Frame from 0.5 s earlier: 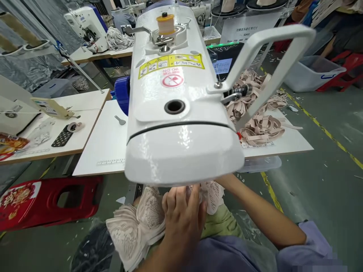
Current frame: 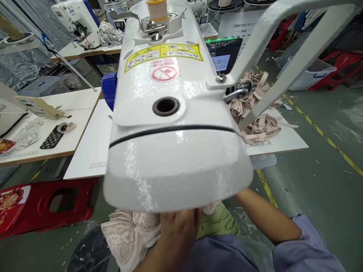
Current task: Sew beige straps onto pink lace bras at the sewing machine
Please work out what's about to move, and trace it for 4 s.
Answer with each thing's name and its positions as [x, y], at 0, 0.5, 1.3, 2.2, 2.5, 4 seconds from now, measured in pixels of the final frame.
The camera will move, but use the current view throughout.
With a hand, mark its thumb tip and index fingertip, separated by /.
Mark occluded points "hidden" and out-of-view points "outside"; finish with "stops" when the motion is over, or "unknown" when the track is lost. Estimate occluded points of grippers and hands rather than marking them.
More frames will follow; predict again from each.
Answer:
pink lace bra: [207, 209] [198, 197] [192, 201] hidden hidden [230, 243]
beige strap: hidden hidden hidden hidden [266, 179] [198, 259]
left hand: [196, 200]/[196, 181] [175, 195]/[170, 181] [171, 186]/[163, 206] unknown

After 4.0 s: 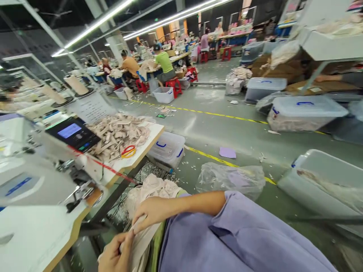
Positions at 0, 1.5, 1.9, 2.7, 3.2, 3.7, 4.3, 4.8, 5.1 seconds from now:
pink lace bra: [149, 198] [113, 191] [111, 192] [110, 202] [105, 198] [111, 200] [109, 203] [114, 190] [117, 186]
beige strap: [134, 227] [109, 208] [108, 203] [106, 197] [92, 200] [98, 201] hidden hidden hidden
left hand: [134, 233]/[132, 238] [108, 206]/[112, 205] [102, 205]/[107, 204] [101, 202]/[106, 198] [90, 205]/[94, 201] [95, 214]/[99, 201] [96, 213]/[102, 202] [95, 204]/[101, 206] [93, 203]/[101, 207]
right hand: [135, 231]/[135, 225] [112, 204]/[109, 211] [112, 197]/[110, 203] [109, 197]/[107, 202] [96, 194]/[103, 193] [100, 195]/[106, 194] [107, 193]/[103, 190] [103, 187]/[96, 193] [99, 189]/[97, 193]

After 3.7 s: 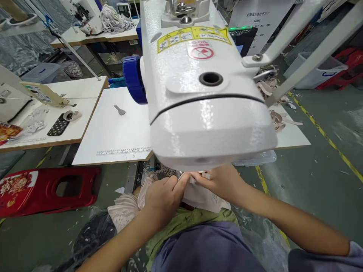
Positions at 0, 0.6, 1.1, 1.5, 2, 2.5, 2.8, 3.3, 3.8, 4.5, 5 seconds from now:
pink lace bra: [201, 195] [197, 192] [213, 190] [222, 193] [223, 192] [210, 187] [205, 185] [182, 205] [194, 193] [203, 196] [205, 198]
beige strap: [187, 175] hidden hidden hidden hidden hidden hidden [160, 193] [172, 190] [180, 187] [184, 192]
left hand: [178, 184]/[187, 173] [178, 184]/[188, 177] [186, 179]/[188, 186] [186, 178]/[189, 189] [186, 179]/[190, 178] [183, 181]/[183, 176] [183, 181]/[182, 179] [151, 199]/[155, 209] [167, 186]/[172, 190] [179, 185]/[181, 194] [185, 187]/[186, 195]
right hand: [194, 173]/[198, 176] [200, 177]/[197, 166] [198, 162]/[191, 163] [195, 161]/[192, 166] [198, 162]/[188, 158] unknown

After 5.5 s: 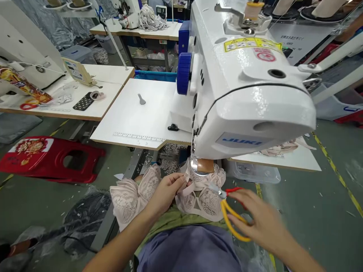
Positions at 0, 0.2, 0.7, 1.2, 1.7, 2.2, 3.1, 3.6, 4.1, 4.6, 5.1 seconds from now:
pink lace bra: [201, 195] [202, 193] [200, 191] [199, 190] [204, 195] [213, 187] [215, 180] [217, 179] [207, 176] [212, 177] [211, 178]
red and yellow scissors: [230, 206] [209, 200] [212, 204] [206, 200] [242, 155] hidden hidden hidden hidden hidden hidden
beige strap: [188, 187] [189, 190] [188, 182] [186, 182] [186, 182] [219, 181] hidden hidden hidden hidden hidden
left hand: [188, 176]/[190, 182] [190, 179]/[193, 183] [185, 176]/[185, 187] [184, 175]/[184, 186] [179, 175]/[184, 174] [213, 187]/[208, 200] [201, 169]/[198, 169] [201, 167]/[196, 168] [193, 166]/[193, 170] [198, 167]/[200, 167] [197, 167]/[198, 166]
right hand: [233, 205]/[226, 193] [208, 203]/[204, 190] [214, 210]/[208, 196] [208, 203]/[203, 191] [240, 151]/[239, 149] [219, 183]/[207, 183] [209, 148]/[210, 152] unknown

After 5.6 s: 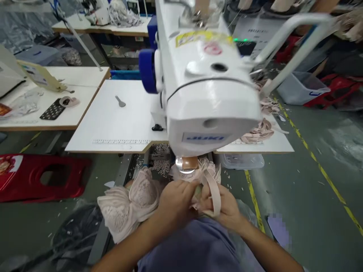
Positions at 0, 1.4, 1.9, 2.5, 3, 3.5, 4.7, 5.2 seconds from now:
pink lace bra: [201, 185] [204, 192] [199, 192] [193, 209] [193, 201] [199, 196] [195, 190] [195, 197]
beige strap: hidden hidden [212, 141] [222, 177] [203, 173] [197, 183] hidden hidden
left hand: [196, 197]/[195, 187] [208, 218]/[201, 217] [195, 200]/[190, 206] [198, 203]/[185, 212] [192, 190]/[184, 202] [196, 194]/[192, 199] [189, 169]/[190, 183] [185, 170]/[190, 167]
right hand: [198, 211]/[198, 209] [222, 121]/[220, 116] [210, 158]/[209, 161] [247, 152]/[240, 155] [209, 168]/[204, 170] [194, 178]/[190, 183] unknown

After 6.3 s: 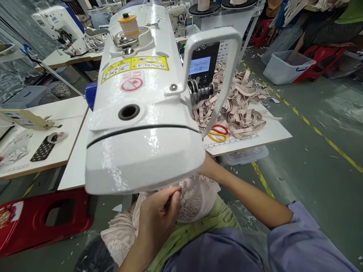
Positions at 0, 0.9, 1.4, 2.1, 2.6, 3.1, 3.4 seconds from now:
left hand: [175, 193]/[181, 190] [192, 196]/[185, 179] [190, 193]/[185, 177] [172, 191]/[163, 179] [182, 186]/[171, 184] [180, 187]/[165, 190] [169, 186]/[166, 183]

